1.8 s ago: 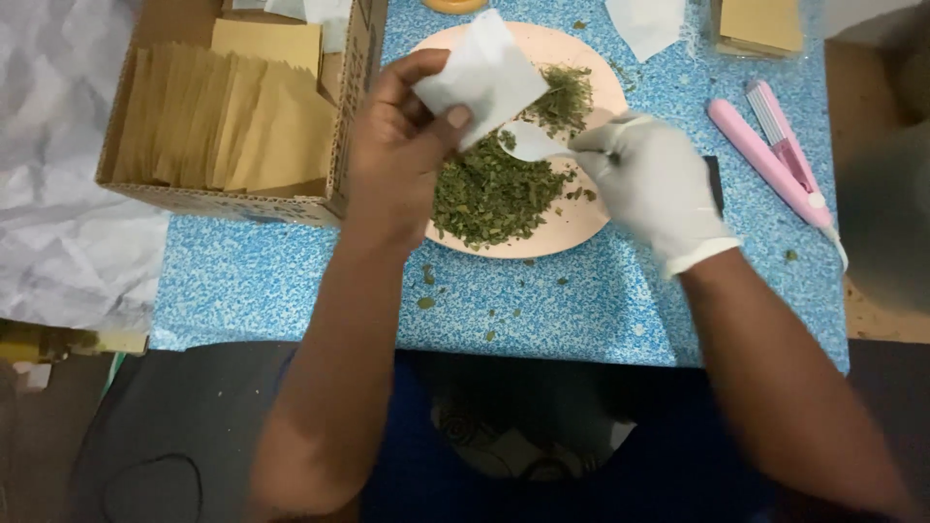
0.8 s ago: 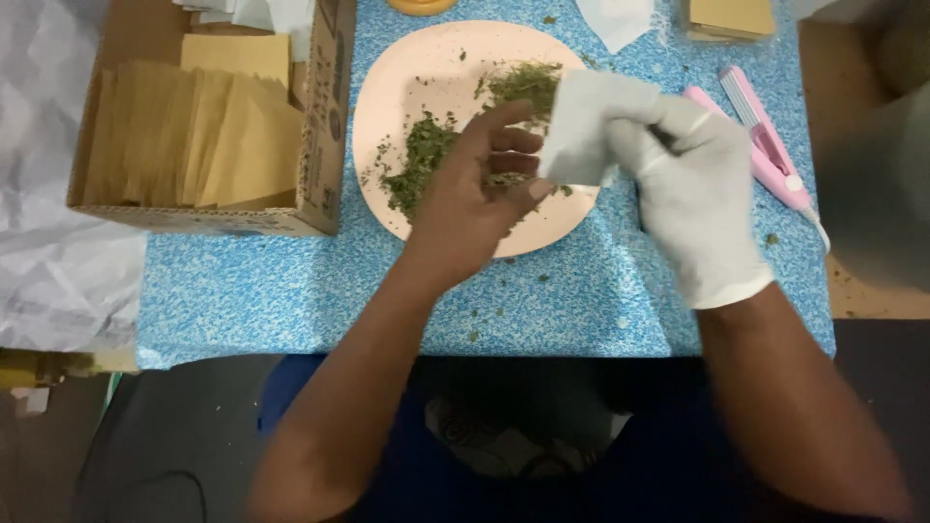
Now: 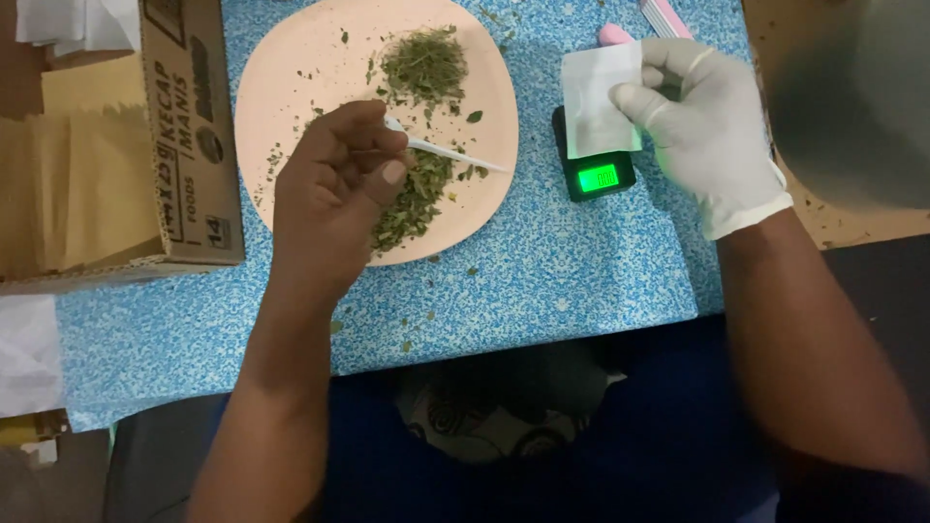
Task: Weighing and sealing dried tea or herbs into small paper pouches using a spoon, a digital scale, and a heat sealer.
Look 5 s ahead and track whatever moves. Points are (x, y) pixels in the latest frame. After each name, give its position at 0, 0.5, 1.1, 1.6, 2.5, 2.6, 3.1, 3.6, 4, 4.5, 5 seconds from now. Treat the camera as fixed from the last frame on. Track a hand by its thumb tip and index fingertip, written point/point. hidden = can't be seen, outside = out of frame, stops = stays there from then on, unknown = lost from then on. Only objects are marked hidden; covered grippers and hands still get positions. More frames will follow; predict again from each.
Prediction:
white paper tea pouch: (602, 99) (593, 114) (595, 114) (595, 114) (595, 114) (595, 114) (595, 114) (594, 113) (592, 113) (566, 127) (465, 160)
left hand: (395, 168)/(377, 111) (396, 168)/(379, 113) (390, 162)/(374, 110) (392, 164)/(375, 111) (397, 168)/(381, 115) (397, 168)/(381, 113) (397, 168)/(381, 114) (401, 170)/(386, 117) (405, 170)/(391, 119) (472, 181)/(457, 119) (453, 178)/(442, 158)
right hand: (622, 96)/(612, 87) (622, 96)/(611, 37) (653, 63)/(658, 67) (656, 66)/(662, 60) (657, 66)/(661, 62) (658, 67)/(662, 63) (658, 68)/(661, 60) (635, 84)/(618, 48) (626, 77)/(610, 35) (602, 106)/(604, 38) (595, 116)/(586, 56)

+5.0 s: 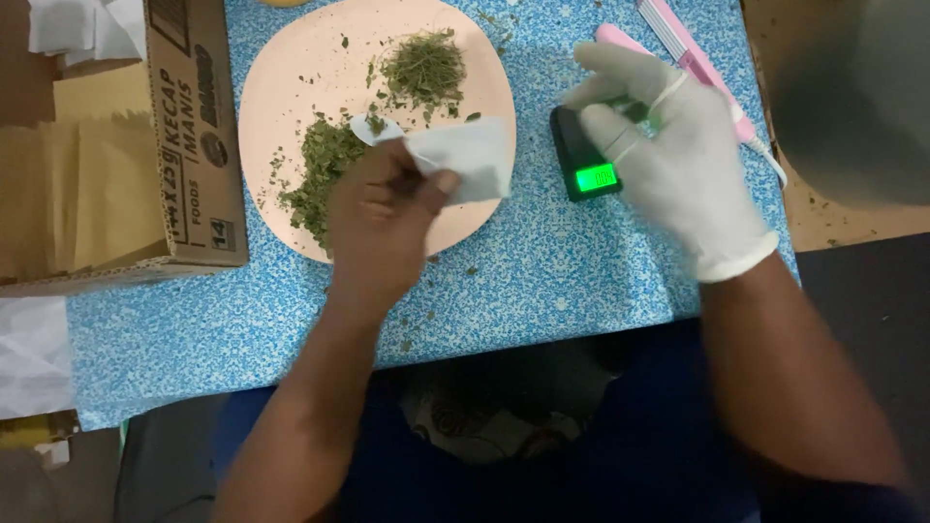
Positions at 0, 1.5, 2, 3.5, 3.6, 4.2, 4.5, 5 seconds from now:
white paper tea pouch: (462, 160) (398, 139) (403, 139) (497, 168) (507, 158) (598, 101) (594, 107) (597, 110)
left hand: (449, 178)/(439, 159) (391, 159)/(371, 136) (394, 159)/(373, 125) (477, 194)/(465, 157) (475, 193)/(462, 153) (397, 157)/(384, 122) stops
right hand: (590, 115)/(580, 56) (637, 133)/(587, 83) (658, 145)/(622, 106) (530, 171)/(532, 90) (542, 161)/(547, 73) (623, 103)/(619, 6) (619, 108)/(612, 28) (659, 74)/(647, 23)

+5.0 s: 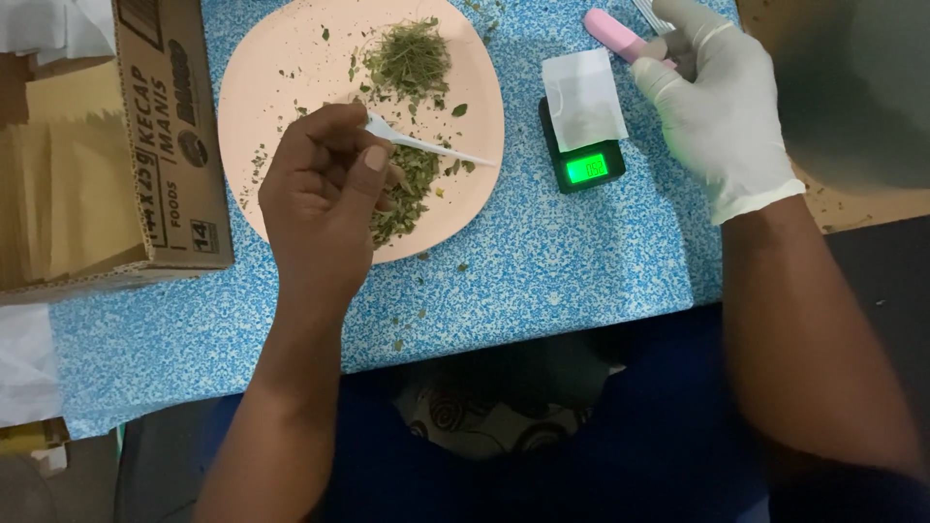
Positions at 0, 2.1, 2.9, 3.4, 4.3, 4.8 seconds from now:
white paper tea pouch: (584, 99) (584, 99) (584, 99) (584, 103) (302, 125) (134, 114)
white plastic spoon: (414, 142) (414, 142) (414, 142) (414, 142) (414, 142) (372, 146)
right hand: (649, 58)/(636, 6) (637, 62)/outside (603, 33)/(592, 14) (616, 35)/(589, 11) (339, 78)/outside (385, 124)/(397, 103)

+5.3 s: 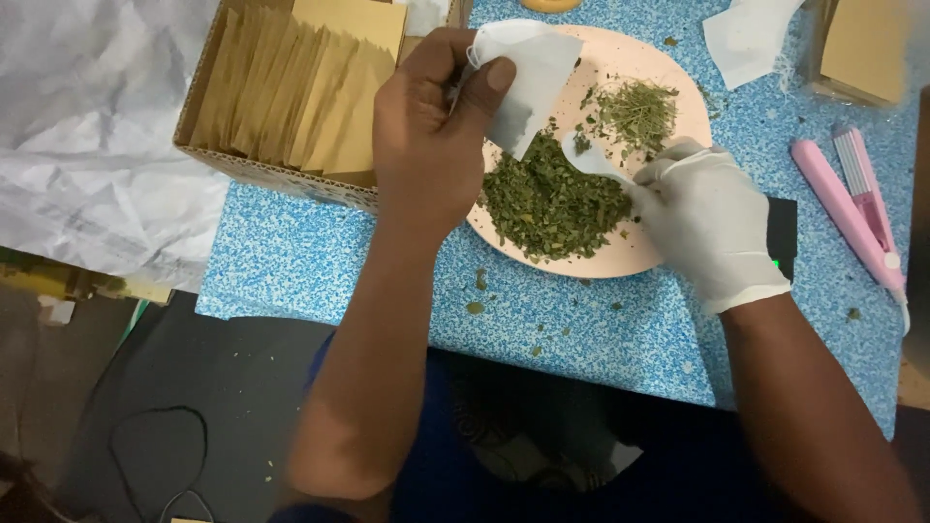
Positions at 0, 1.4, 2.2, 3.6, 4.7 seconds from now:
white paper tea pouch: (523, 81) (521, 69) (535, 80) (614, 170) (619, 148)
white plastic spoon: (610, 171) (588, 76) (590, 106) (706, 91) (663, 108)
left hand: (505, 69)/(503, 60) (494, 61)/(498, 48) (512, 65)/(509, 62) (596, 142)/(562, 177) (639, 213)/(613, 57)
right hand: (634, 183)/(637, 195) (659, 52)/(605, 36) (624, 75)/(613, 76) (783, 100)/(822, 117) (752, 58)/(814, 122)

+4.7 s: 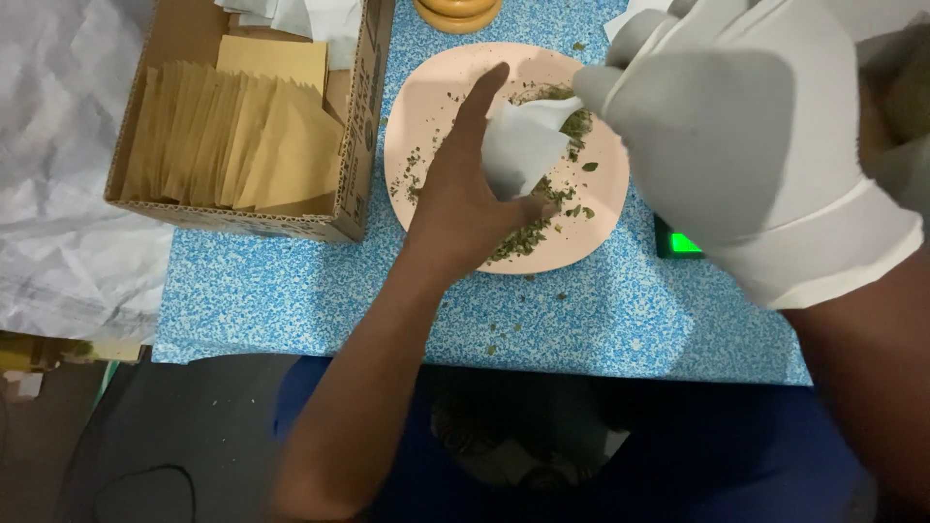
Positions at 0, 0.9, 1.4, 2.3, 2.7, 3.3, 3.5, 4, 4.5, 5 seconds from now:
white paper tea pouch: (520, 150) (457, 89) (506, 108) (569, 158) (563, 157) (562, 158) (563, 158) (593, 185) (601, 194) (601, 196)
white plastic spoon: (564, 108) (592, 115) (560, 177) stops
left hand: (552, 206)/(501, 70) (491, 134)/(453, 78) (518, 145)/(504, 96) (569, 186)/(565, 154) (569, 186)/(560, 152) (567, 188)/(558, 151) (570, 189)/(559, 151) (596, 217)/(587, 175) (607, 224)/(602, 188) (606, 227)/(602, 186)
right hand: (619, 56)/(672, 105) (645, 118)/(630, 104) (587, 150)/(582, 128) (728, 200)/(712, 159) (742, 222)/(702, 167) (742, 228)/(703, 168) (744, 228)/(703, 167) (814, 177)/(830, 136) (752, 221)/(738, 186) (740, 231)/(721, 198)

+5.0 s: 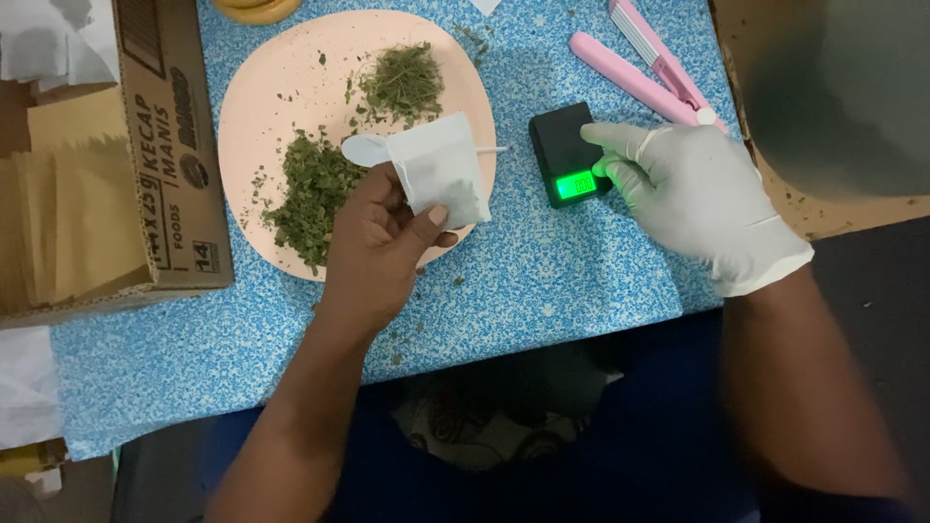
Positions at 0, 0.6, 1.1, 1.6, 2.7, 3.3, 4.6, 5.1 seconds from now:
white paper tea pouch: (439, 171) (496, 190) (583, 114) (574, 118) (579, 123) stops
left hand: (442, 209)/(434, 162) (495, 235)/(484, 186) (458, 218)/(441, 162) (452, 216)/(436, 161) (453, 216)/(438, 161) (452, 217)/(439, 162) (454, 218)/(441, 163) (440, 214)/(429, 157)
right hand: (612, 162)/(588, 129) (522, 183)/(522, 107) (600, 98)/(607, 19) (600, 113)/(594, 32) (624, 61)/(638, 22) (626, 64)/(637, 21) (620, 76)/(608, 30) (606, 73)/(565, 46)

